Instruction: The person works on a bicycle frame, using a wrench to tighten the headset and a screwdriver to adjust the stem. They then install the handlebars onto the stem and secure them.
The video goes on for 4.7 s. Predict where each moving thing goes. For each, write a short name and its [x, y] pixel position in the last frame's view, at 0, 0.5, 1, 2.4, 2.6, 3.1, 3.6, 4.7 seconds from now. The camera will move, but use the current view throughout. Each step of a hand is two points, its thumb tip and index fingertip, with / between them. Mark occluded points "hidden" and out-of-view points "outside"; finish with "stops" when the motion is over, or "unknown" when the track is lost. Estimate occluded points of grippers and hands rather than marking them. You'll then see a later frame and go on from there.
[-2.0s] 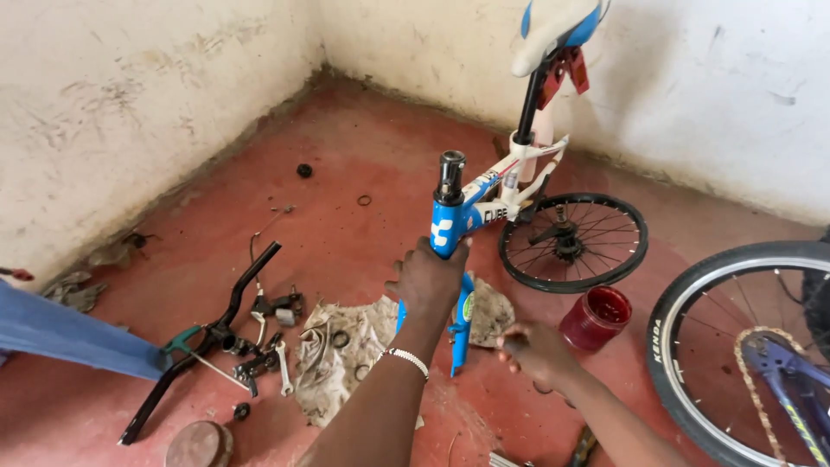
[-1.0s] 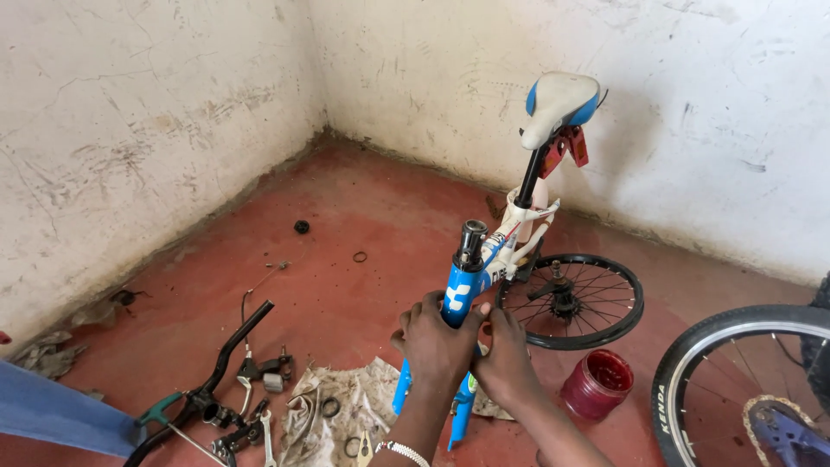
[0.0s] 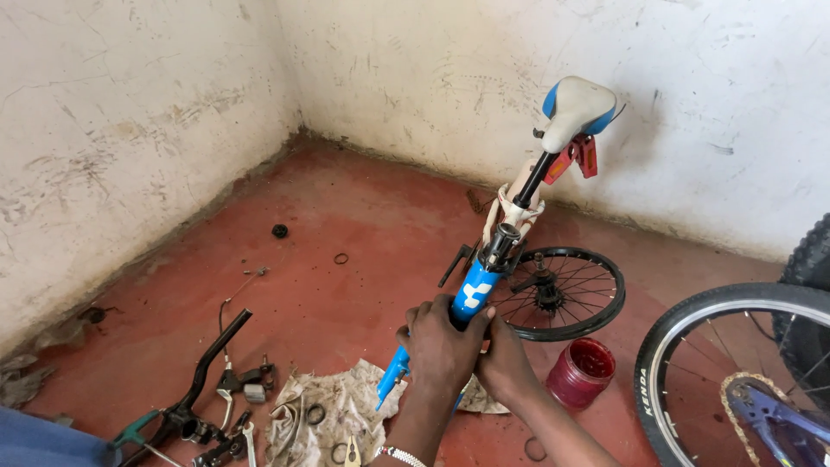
red folding hex key multi-tool: hidden hidden outside [576, 429] [588, 396] [563, 338] [572, 333] [571, 320]
small dirty rag: [480, 398] [480, 398] [480, 398] outside outside [559, 376] [540, 377] [552, 311]
left hand: [491, 313]/[463, 313] [453, 319]/[431, 315] [436, 432]/[443, 444] [542, 437]/outside [538, 365]/[560, 367] [555, 333]/[544, 306] [523, 305]/[523, 295] [563, 311]/[560, 298]
right hand: [471, 336]/[469, 327] [468, 374]/[479, 326] [479, 440]/[472, 389] [581, 394]/[579, 391] [638, 374]/[617, 345] [585, 337]/[550, 339] [573, 317]/[558, 312] [567, 309]/[545, 302]

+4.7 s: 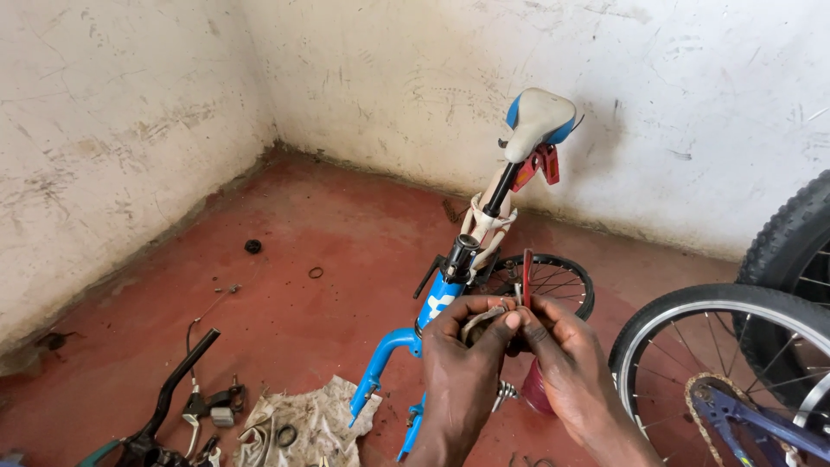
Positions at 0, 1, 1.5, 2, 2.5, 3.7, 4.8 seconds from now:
red folding hex key multi-tool: [519, 331] [525, 345] [518, 349] [520, 335] [521, 330] [517, 338] [522, 341]
small dirty rag: [480, 327] [476, 319] [463, 319] [430, 271] hidden hidden hidden
left hand: [512, 322]/[510, 309] [517, 305]/[497, 290] [502, 293]/[503, 292] [461, 256]/[447, 242] [463, 262]/[456, 242] [462, 259]/[459, 243] [469, 263]/[463, 245]
right hand: [519, 320]/[500, 312] [528, 320]/[517, 298] [514, 289]/[484, 308] [510, 266]/[509, 287] [508, 263]/[507, 282] [489, 274]/[494, 260] [523, 257]/[507, 265]

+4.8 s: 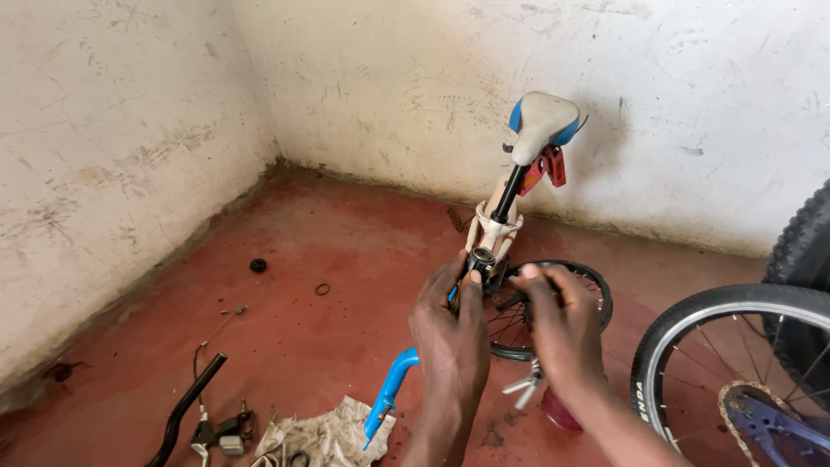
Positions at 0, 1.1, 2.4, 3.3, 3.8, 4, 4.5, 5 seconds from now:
blue and white bicycle frame with fork and saddle: [480, 263] [478, 272] [478, 272] [475, 246] [469, 264] [459, 266] stops
red folding hex key multi-tool: [532, 353] [512, 421] stops
long silver combination wrench: hidden outside [442, 380] [457, 362] [463, 359] stops
small dirty rag: hidden outside hidden [438, 412] [443, 414] [450, 414] stops
left hand: [471, 282]/[465, 262] outside [434, 401]/[456, 409] [494, 253]/[492, 252] [478, 243]/[475, 251] [454, 242]/[454, 266] [461, 260]/[455, 272] [457, 280]/[453, 281]
right hand: [529, 273]/[512, 281] outside [454, 406]/[440, 397] [435, 380]/[433, 379] [437, 380]/[436, 382] [440, 381]/[446, 390] [442, 380]/[441, 380] [442, 385]/[451, 389]

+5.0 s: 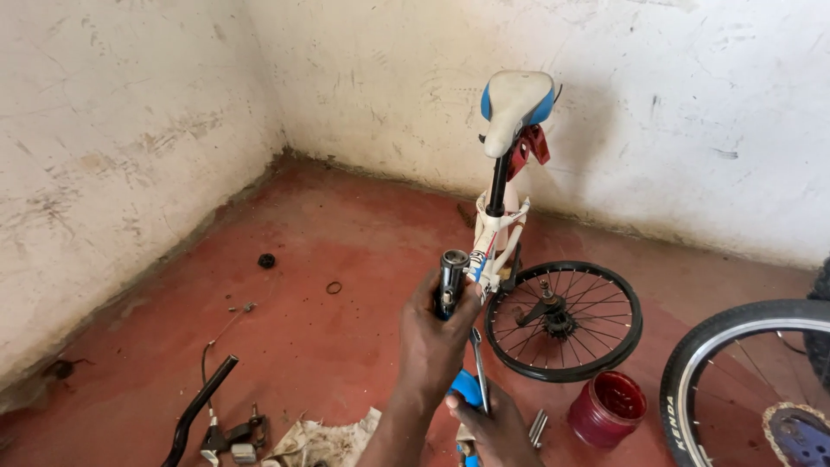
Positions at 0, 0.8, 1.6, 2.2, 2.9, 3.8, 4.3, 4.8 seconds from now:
long silver combination wrench: [482, 374] [504, 274] [451, 223] [462, 209] [452, 270] [469, 199] [452, 279] [456, 284]
small dirty rag: [464, 437] [515, 385] [503, 303] [509, 287] hidden [526, 304] hidden hidden
left hand: [476, 292]/[471, 292] [483, 308]/[470, 293] [484, 308]/[463, 290] [491, 313]/[470, 294] stops
right hand: [455, 399]/[464, 404] [526, 312]/[516, 349] [505, 277]/[483, 276] [497, 262]/[504, 268] [505, 278]/[498, 282] [508, 255]/[501, 268] [495, 288]/[511, 298] [495, 305]/[517, 306]

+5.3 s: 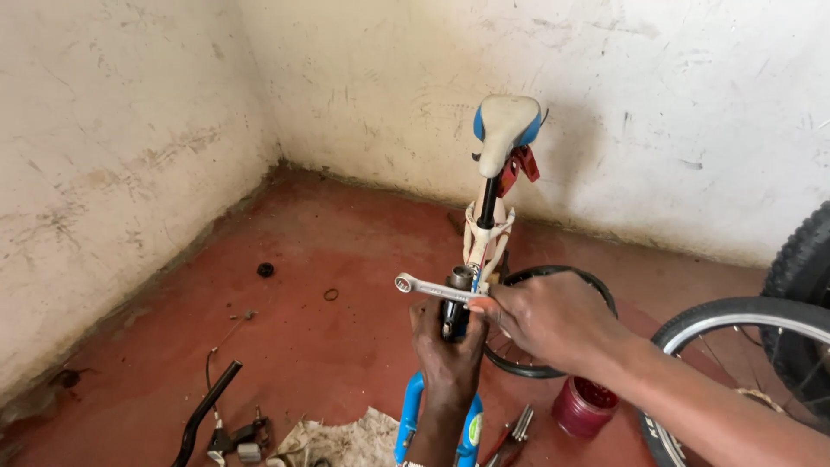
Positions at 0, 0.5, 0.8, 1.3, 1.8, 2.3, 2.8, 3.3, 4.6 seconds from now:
long silver combination wrench: [451, 293] [452, 291] [449, 291] [453, 246] [481, 265] [489, 258] [457, 252] [451, 254] [427, 300]
small dirty rag: hidden [505, 337] [503, 341] [490, 319] [513, 347] [493, 339] [479, 347] [480, 355] [431, 354]
left hand: [479, 313]/[457, 294] [481, 315]/[454, 291] [481, 315]/[457, 292] [484, 335]/[456, 295] [472, 351]/[448, 309] [470, 350]/[440, 311] [463, 382]/[426, 369] [461, 367]/[433, 336] [469, 315]/[456, 319]
right hand: [490, 296]/[491, 299] [485, 310]/[499, 308] [479, 305]/[501, 315] [456, 285]/[464, 296] [477, 311]/[469, 306] [472, 287]/[466, 285] [448, 294]/[455, 292] [441, 295]/[447, 295] [462, 287]/[490, 317]

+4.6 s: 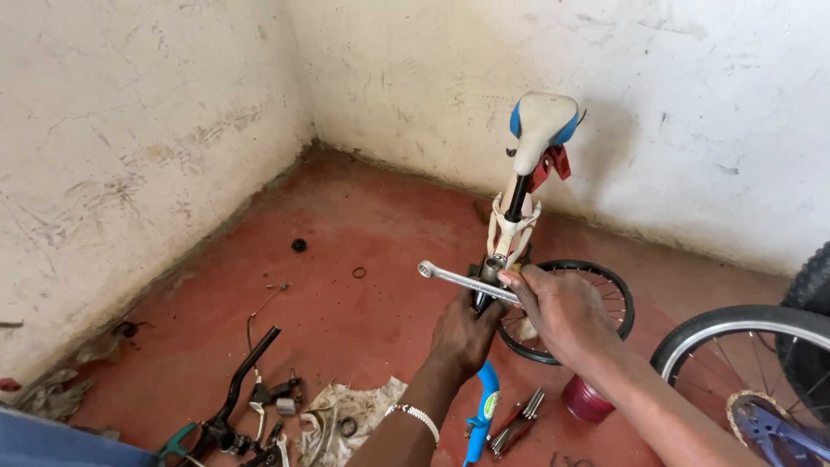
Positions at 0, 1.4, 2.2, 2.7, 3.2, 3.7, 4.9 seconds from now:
red folding hex key multi-tool: [516, 424] [516, 424] [516, 424] [529, 396] [541, 341] [550, 341] [538, 337]
long silver combination wrench: [480, 287] [553, 433] [494, 461] stops
small dirty rag: [525, 330] outside outside stops
left hand: [506, 301]/[490, 304] [515, 296]/[495, 281] [512, 299]/[493, 288] [509, 298]/[497, 291] [519, 294]/[504, 293] [520, 294]/[506, 295] [526, 296]/[511, 288]
right hand: [502, 276]/[526, 305] [567, 433]/outside [530, 440]/[512, 433] [515, 407]/[519, 394] [539, 304]/[538, 309] [534, 303]/[531, 311] [524, 290]/[518, 296]

